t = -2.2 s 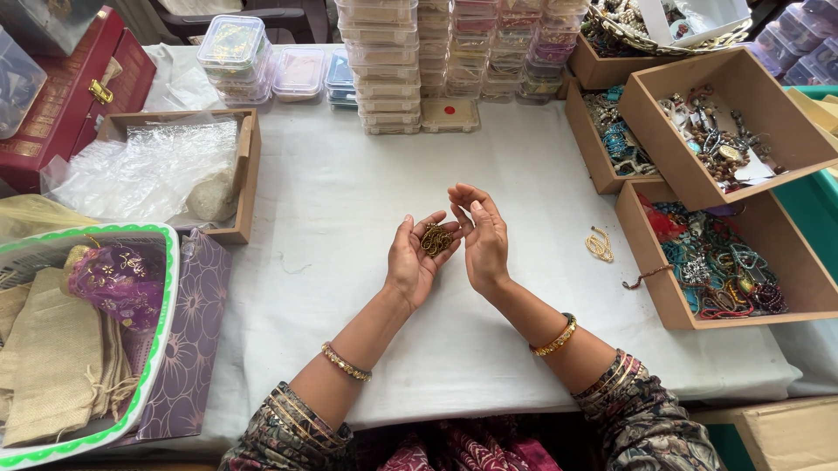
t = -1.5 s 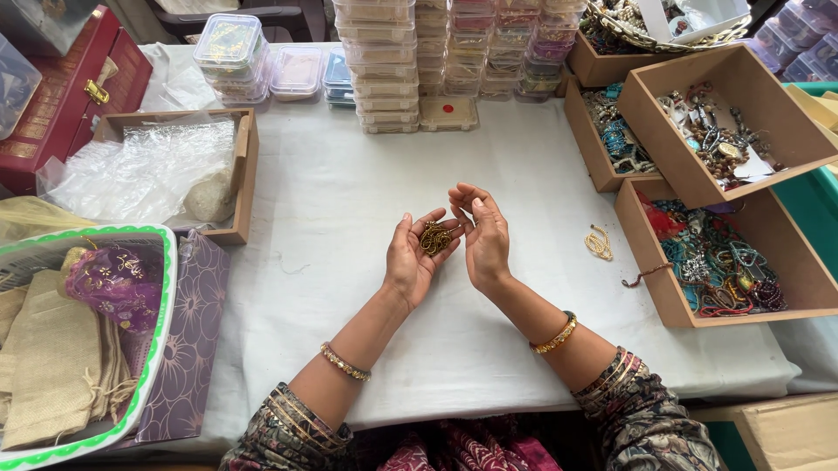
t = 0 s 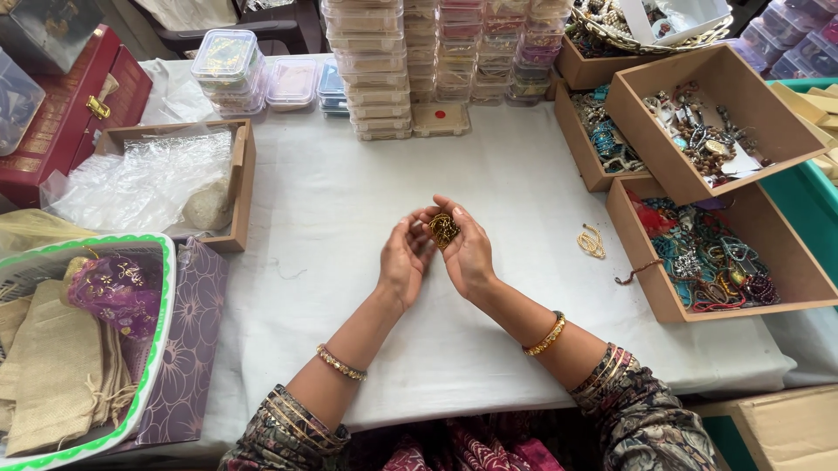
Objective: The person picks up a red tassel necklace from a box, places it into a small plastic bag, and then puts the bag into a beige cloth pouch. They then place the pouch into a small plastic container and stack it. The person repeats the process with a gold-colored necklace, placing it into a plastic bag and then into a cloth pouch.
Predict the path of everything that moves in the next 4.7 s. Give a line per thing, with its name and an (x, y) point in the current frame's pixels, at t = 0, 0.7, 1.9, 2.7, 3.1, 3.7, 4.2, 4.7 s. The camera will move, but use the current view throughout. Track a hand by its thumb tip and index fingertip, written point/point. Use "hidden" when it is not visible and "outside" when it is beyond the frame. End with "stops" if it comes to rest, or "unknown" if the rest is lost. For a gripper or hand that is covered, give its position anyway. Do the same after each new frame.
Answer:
gold beaded necklace: (444, 229) (415, 234) (435, 221) (433, 218) (421, 224) (415, 222) (432, 209) (454, 203)
small clear plastic bag: hidden hidden hidden hidden hidden hidden (322, 119) (370, 218)
left hand: (400, 217)/(422, 207) (393, 210)/(426, 207) (379, 201)/(403, 193) (315, 272)/(323, 233) outside (175, 176)/(199, 164) (324, 165)/(335, 144) (434, 243)/(408, 221)
right hand: (458, 211)/(434, 201) (461, 204)/(447, 190) (431, 225)/(420, 213) (435, 221)/(425, 209) (421, 226)/(409, 221) (416, 223)/(403, 218) (425, 213)/(415, 206) (444, 204)/(436, 194)

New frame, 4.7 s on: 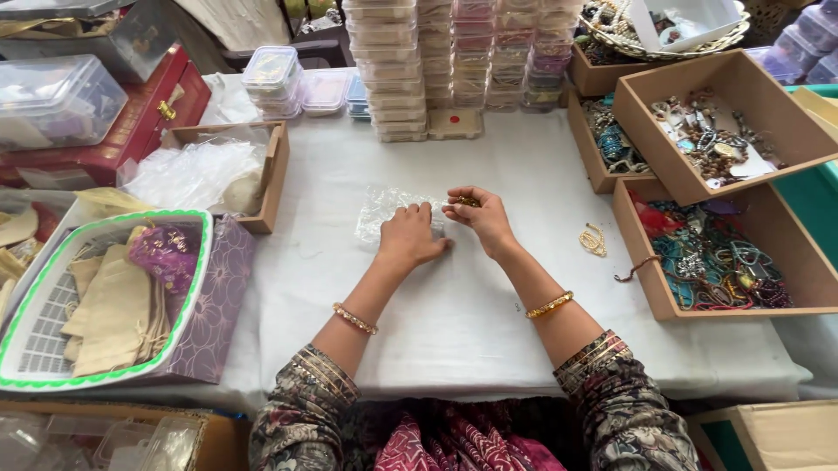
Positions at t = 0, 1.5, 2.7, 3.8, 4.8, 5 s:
gold beaded necklace: (466, 201) (435, 225) (452, 214) (448, 210) stops
small clear plastic bag: (390, 213) (423, 193) (435, 195) (434, 219) (435, 199) (435, 224)
left hand: (446, 238)/(424, 218) (397, 182)/(404, 190) (411, 189)/(411, 188) (409, 216)/(414, 210) (408, 197)/(410, 190) (401, 230)/(414, 218)
right hand: (457, 202)/(450, 193) (468, 182)/(478, 151) (457, 197)/(460, 192) (466, 211)/(463, 206) (466, 195)/(465, 192) (465, 228)/(461, 222)

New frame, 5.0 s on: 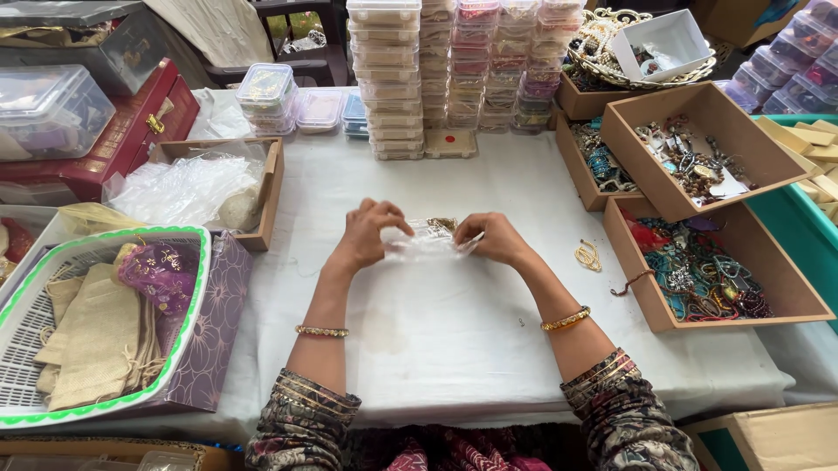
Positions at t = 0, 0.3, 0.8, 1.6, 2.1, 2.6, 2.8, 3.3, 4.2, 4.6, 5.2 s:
left hand: (396, 247)/(411, 235) (404, 260)/(402, 254) (405, 237)/(399, 211) (408, 231)/(422, 219) (425, 253)/(426, 247) (435, 264)/(429, 255) (431, 253)/(423, 252) (440, 250)/(432, 246) (431, 254)/(429, 251) (433, 266)/(434, 247) (437, 245)/(431, 224)
right hand: (461, 244)/(457, 238) (457, 239)/(456, 245) (453, 239)/(457, 221) (451, 240)/(442, 235) (452, 260)/(437, 240) (458, 265)/(459, 259) (451, 262)/(455, 255) (454, 250)/(460, 222) (452, 266)/(451, 252) (455, 250)/(455, 246) (453, 250)/(454, 225)

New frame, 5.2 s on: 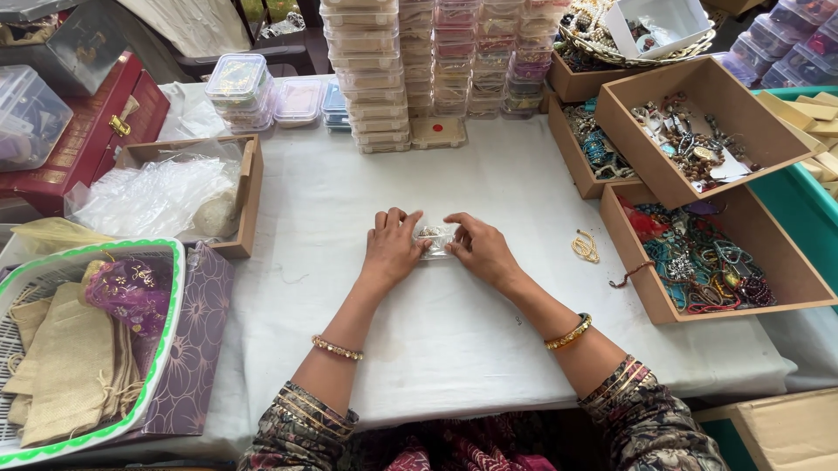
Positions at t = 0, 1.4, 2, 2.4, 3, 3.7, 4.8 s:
gold beaded necklace: (431, 234) (438, 232) (444, 223) (446, 237) stops
small clear plastic bag: (435, 239) (441, 233) (445, 223) (447, 236) stops
left hand: (429, 244)/(421, 222) (438, 243)/(429, 197) (428, 232)/(423, 202) (430, 227)/(428, 205) (432, 228)/(428, 208) (430, 224)/(429, 230) (429, 224)/(436, 221)
right hand: (445, 249)/(446, 222) (453, 230)/(451, 217) (456, 238)/(449, 204) (448, 250)/(438, 229) (442, 252)/(435, 238) (440, 246)/(436, 231) (463, 210)/(449, 216)

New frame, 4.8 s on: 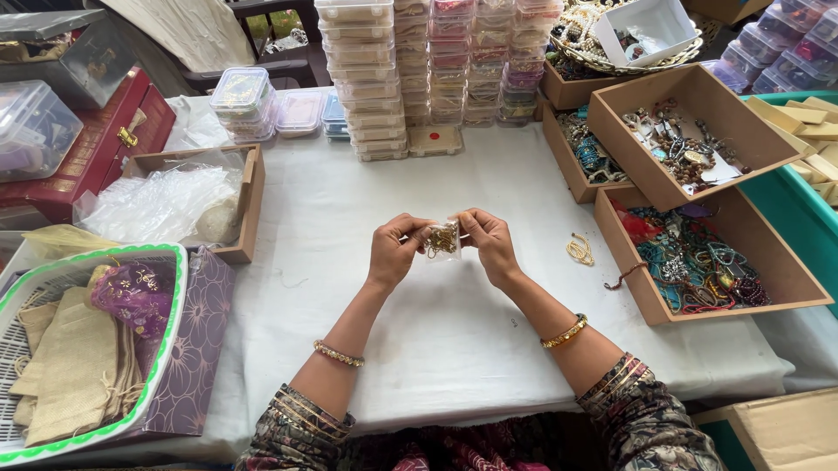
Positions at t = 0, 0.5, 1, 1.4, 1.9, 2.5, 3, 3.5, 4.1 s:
gold beaded necklace: (441, 239) (441, 233) (449, 231) (450, 240) (449, 236) (449, 240) (449, 240) (459, 230) (446, 221)
small clear plastic bag: (443, 239) (441, 234) (451, 232) (452, 243) (450, 239) (450, 242) (450, 243) (459, 233) (451, 224)
beige cloth drawstring pouch: (72, 378) (72, 378) (72, 378) (72, 378) (72, 378) (85, 354) outside (412, 237) (400, 235)
left hand: (430, 228)/(436, 225) (425, 224)/(428, 217) (411, 226)/(408, 205) (156, 266)/(139, 224) (140, 267)/(114, 245) (144, 332)/(92, 312) (74, 224)/(46, 192) (400, 256)/(407, 223) (409, 245)/(406, 244)
right hand: (462, 214)/(449, 220) (436, 248)/(443, 198) (445, 246)/(441, 209) (449, 255)/(440, 219) (448, 251)/(440, 216) (448, 257)/(439, 223) (449, 258)/(444, 211) (459, 247)/(458, 202) (449, 233)/(447, 215)

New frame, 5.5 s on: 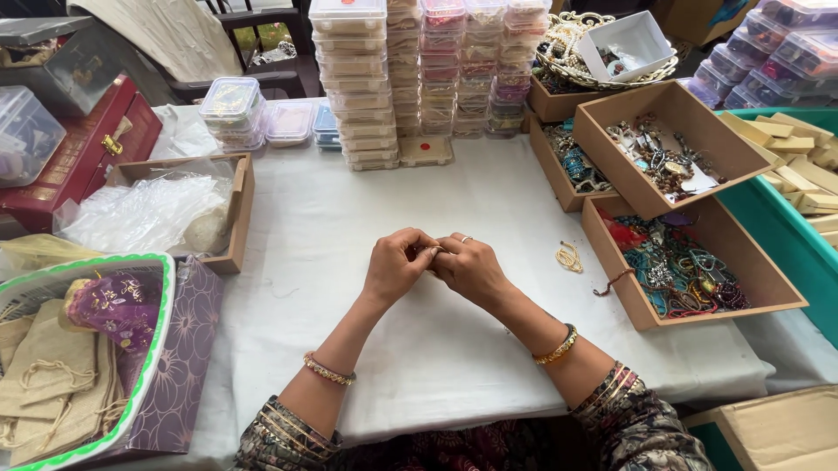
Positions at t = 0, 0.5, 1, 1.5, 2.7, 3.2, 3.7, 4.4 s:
beige cloth drawstring pouch: (428, 249) (431, 255) (427, 241) (429, 240) (420, 231) (421, 228) (432, 267) (437, 267)
left hand: (432, 248)/(433, 248) (436, 268)/(439, 239) (417, 230)/(415, 231) (414, 229)/(412, 222) (416, 227)/(419, 224) (420, 232)/(421, 223) (424, 268)/(422, 260) (426, 258)/(417, 250)
right hand: (429, 262)/(436, 262) (440, 251)/(443, 250) (442, 244)/(440, 235) (445, 231)/(452, 223) (431, 255)/(431, 241) (435, 256)/(434, 242) (460, 269)/(451, 267) (441, 271)/(452, 257)

